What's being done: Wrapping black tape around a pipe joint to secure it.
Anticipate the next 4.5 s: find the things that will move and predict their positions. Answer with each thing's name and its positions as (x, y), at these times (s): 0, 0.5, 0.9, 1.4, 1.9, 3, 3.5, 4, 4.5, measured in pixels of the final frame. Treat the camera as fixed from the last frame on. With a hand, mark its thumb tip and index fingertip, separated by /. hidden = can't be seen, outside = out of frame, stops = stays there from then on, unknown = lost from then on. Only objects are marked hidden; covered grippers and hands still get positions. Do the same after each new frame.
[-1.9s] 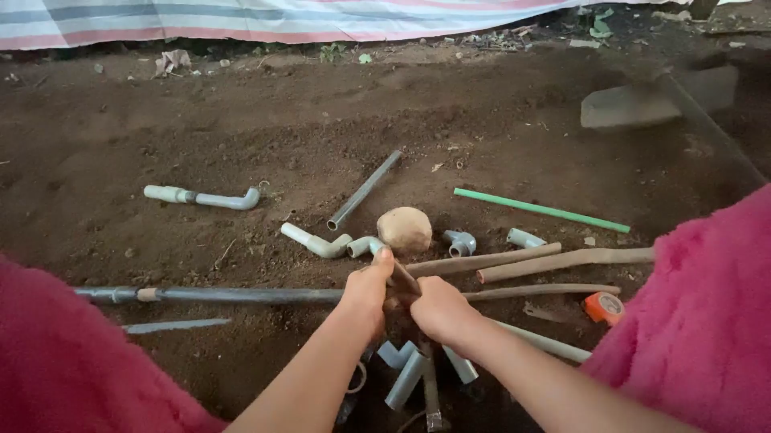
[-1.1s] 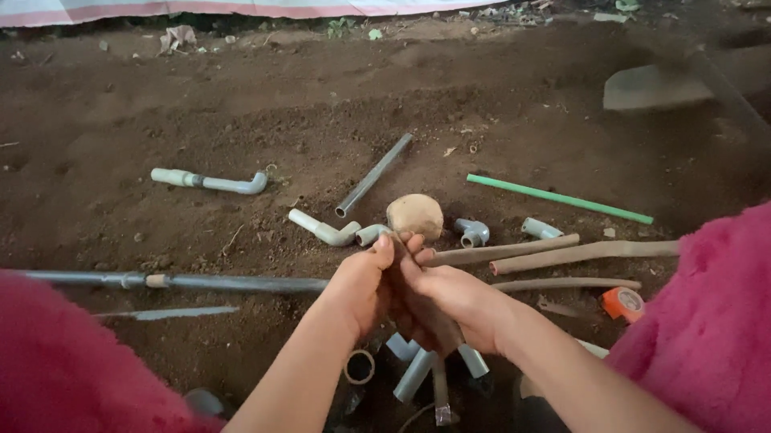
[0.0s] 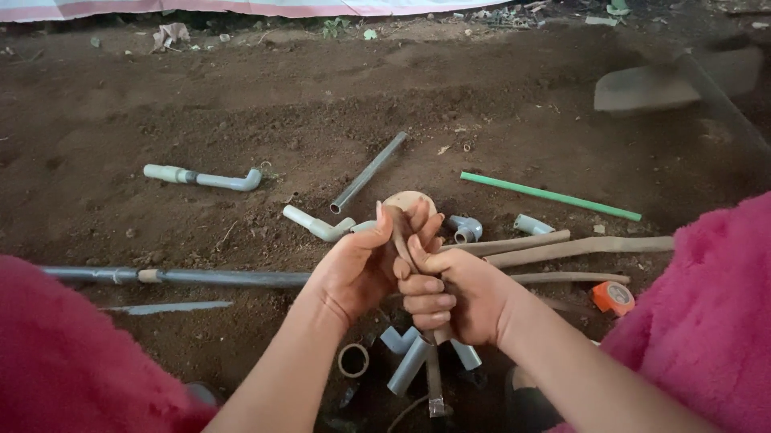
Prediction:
short brown hose piece: (417, 267) (416, 273) (427, 285) (435, 299) (440, 304) (403, 297) (404, 299) (391, 313) (388, 312)
left hand: (377, 198)/(420, 206) (388, 212)/(415, 213) (407, 197)/(438, 216) (416, 221)/(432, 224) (416, 226)/(429, 227) (374, 246)/(384, 253) (373, 256)/(380, 260) (340, 249)/(350, 253) (345, 244)/(352, 246)
right hand: (413, 230)/(401, 268) (404, 246)/(411, 276) (410, 234)/(409, 266) (411, 251)/(404, 266) (412, 271)/(416, 271) (411, 307)/(405, 318) (405, 323)/(381, 317) (372, 302)/(378, 339) (377, 310)/(376, 332)

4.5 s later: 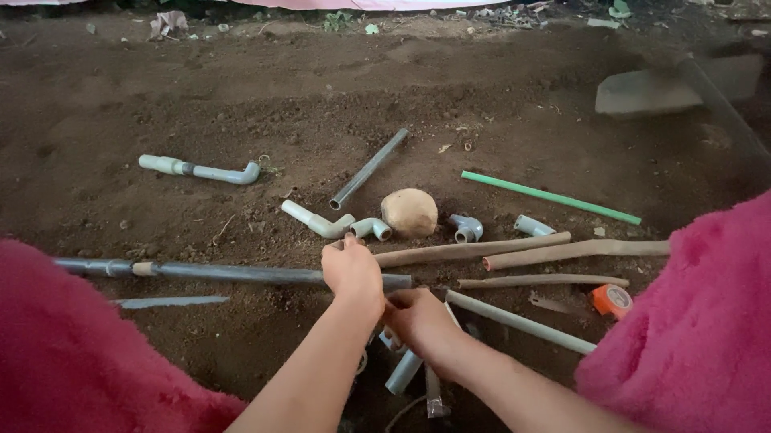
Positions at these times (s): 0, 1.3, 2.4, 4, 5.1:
short brown hose piece: (389, 308) (401, 307) (413, 297) (445, 301) (418, 303)
left hand: (346, 239)/(353, 242) (364, 257)/(369, 266) (373, 267)/(400, 277) (370, 289)/(385, 294) (392, 276)/(402, 292)
right hand: (378, 306)/(376, 328) (396, 314)/(387, 319) (400, 292)/(404, 317) (434, 273)/(423, 291) (424, 296)/(443, 322)

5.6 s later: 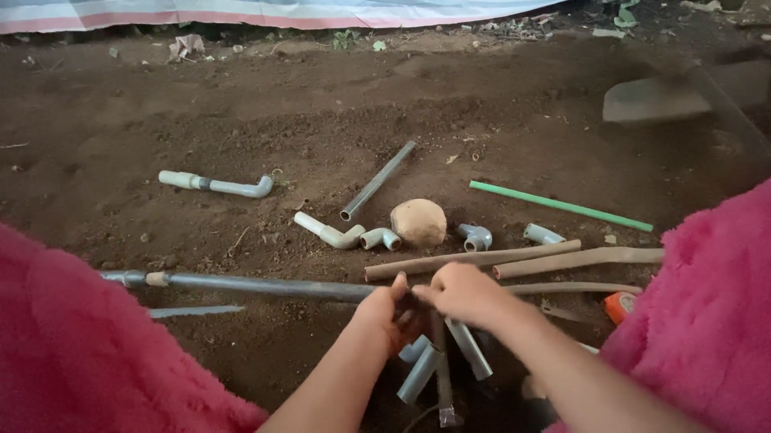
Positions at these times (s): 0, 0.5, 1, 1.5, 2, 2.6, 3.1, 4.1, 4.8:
short brown hose piece: (420, 297) (449, 286) (452, 287) (451, 271) (451, 271) (449, 277) (446, 277) (445, 297) (449, 291)
long grey pipe: (247, 285) (243, 287) (240, 284) (234, 277) (239, 276) (234, 285) (233, 283) (248, 293) (265, 284)
left hand: (399, 277)/(405, 294) (396, 266)/(391, 284) (397, 271)/(394, 284) (391, 253)/(391, 269) (343, 254)/(340, 269) (332, 268)/(346, 277) (329, 268)/(339, 278) (427, 307)/(439, 288) (435, 299)/(451, 284)
right hand: (422, 291)/(446, 308) (467, 276)/(477, 280) (465, 272)/(482, 279) (469, 242)/(473, 263) (462, 254)/(471, 267) (463, 254)/(467, 263) (457, 257)/(461, 269) (454, 266)/(449, 300) (479, 283)/(485, 296)

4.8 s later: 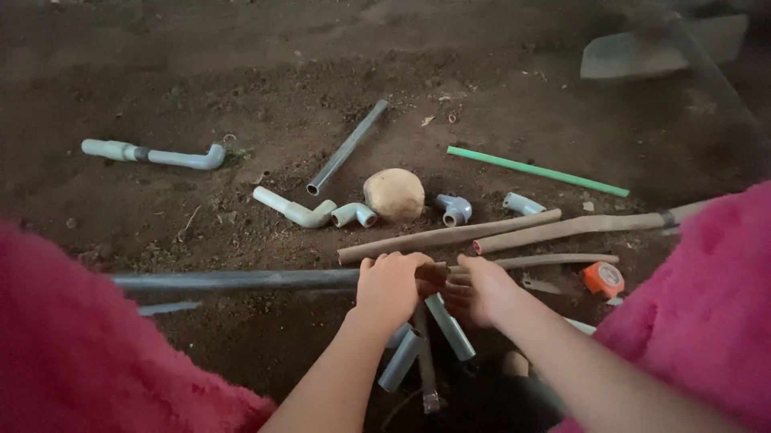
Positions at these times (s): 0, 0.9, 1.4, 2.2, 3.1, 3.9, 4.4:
short brown hose piece: (426, 275) (395, 288) (395, 263) (410, 271) (416, 281) (419, 287) (421, 286)
long grey pipe: (217, 281) (168, 284) (161, 277) (189, 280) stops
thin brown hose: (540, 260) (522, 264) (498, 256) (546, 267) hidden (496, 322) (496, 322)
left hand: (412, 285)/(429, 267) (397, 298)/(392, 292) (393, 274)/(401, 254) (409, 288)/(416, 262) (415, 297)/(423, 287) (407, 290)/(418, 287) (412, 291)/(418, 286)
right hand: (456, 261)/(462, 274) (463, 266)/(467, 263) (448, 248)/(436, 250) (464, 274)/(460, 280) (459, 279)/(455, 280) (477, 261)/(473, 259) (495, 232)/(493, 246)

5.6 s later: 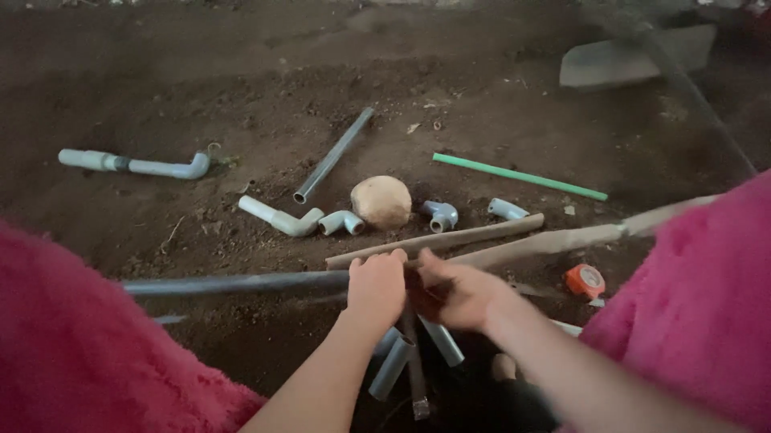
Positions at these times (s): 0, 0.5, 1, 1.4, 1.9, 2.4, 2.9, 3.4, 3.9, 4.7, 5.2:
short brown hose piece: (410, 277) (408, 286) (411, 292) (408, 290) (407, 296) (412, 292) (409, 278) (409, 282) (411, 277) (413, 278) (412, 271)
long grey pipe: (217, 284) (207, 294) (211, 296) (209, 297) (206, 302) (215, 300) (209, 294) (212, 295) (214, 298) (199, 297) (198, 296)
long kinked brown hose: (572, 239) (570, 252) (569, 250) (568, 252) (558, 240) (550, 226) (551, 224) (553, 224) (550, 225) (554, 231) (570, 255)
left hand: (394, 279)/(400, 270) (396, 297)/(410, 288) (388, 299)/(399, 301) (384, 297)/(401, 303) (400, 290)/(380, 311) (395, 303)/(379, 298) (388, 273)/(392, 285) (399, 271)/(387, 287) (408, 275)/(403, 290) (403, 275)/(413, 280) (409, 266)/(407, 275)
right hand: (427, 248)/(414, 267) (418, 275)/(425, 273) (416, 270)/(427, 285) (411, 263)/(421, 279) (419, 278)/(431, 292) (422, 277)/(432, 289) (424, 264)/(426, 276) (421, 265)/(426, 278) (420, 258)/(417, 274) (470, 246)/(468, 251) (475, 249)/(483, 252)

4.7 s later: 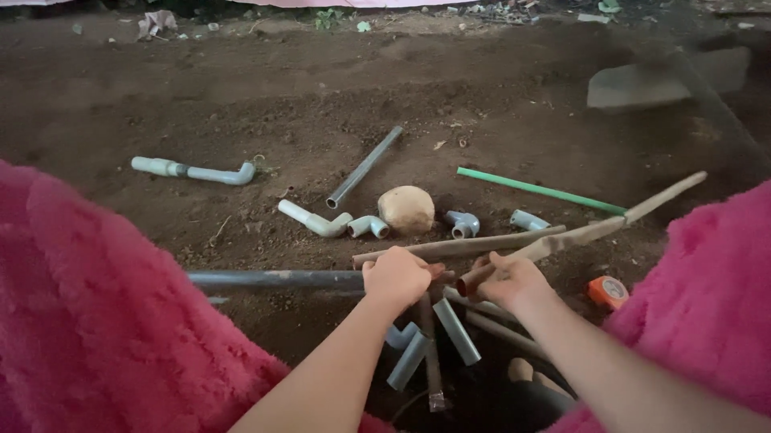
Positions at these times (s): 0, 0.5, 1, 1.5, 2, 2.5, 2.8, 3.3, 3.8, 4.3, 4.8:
short brown hose piece: (438, 275) (437, 271) (439, 269) (432, 265) (431, 267) (420, 269) (421, 273) (413, 272) (411, 272) (413, 273) (421, 268)
long grey pipe: (247, 279) (245, 280) (251, 280) (248, 277) (249, 277) (248, 277) (251, 276) (243, 276) (244, 276) (229, 276) (236, 274)
long kinked brown hose: (578, 236) (593, 258) (592, 276) (592, 268) (588, 272) (587, 277) (589, 268) (590, 268) (583, 263) (585, 272) (598, 268)
left hand: (430, 272)/(438, 279) (435, 265)/(432, 274) (433, 264)/(434, 275) (419, 262)/(427, 265) (433, 260)/(428, 274) (417, 267)/(419, 269) (415, 273)/(424, 268) (395, 274)/(406, 278) (402, 280)/(409, 282) (398, 278)/(396, 270) (409, 270)/(416, 261)
right hand: (495, 252)/(493, 258) (500, 255)/(508, 260) (506, 255)/(512, 262) (499, 253)/(493, 247) (489, 254)/(483, 247) (480, 260)/(477, 255) (477, 259)/(479, 258) (472, 258)/(475, 259) (463, 252)/(471, 264) (473, 259)/(482, 263) (480, 254)/(490, 258)

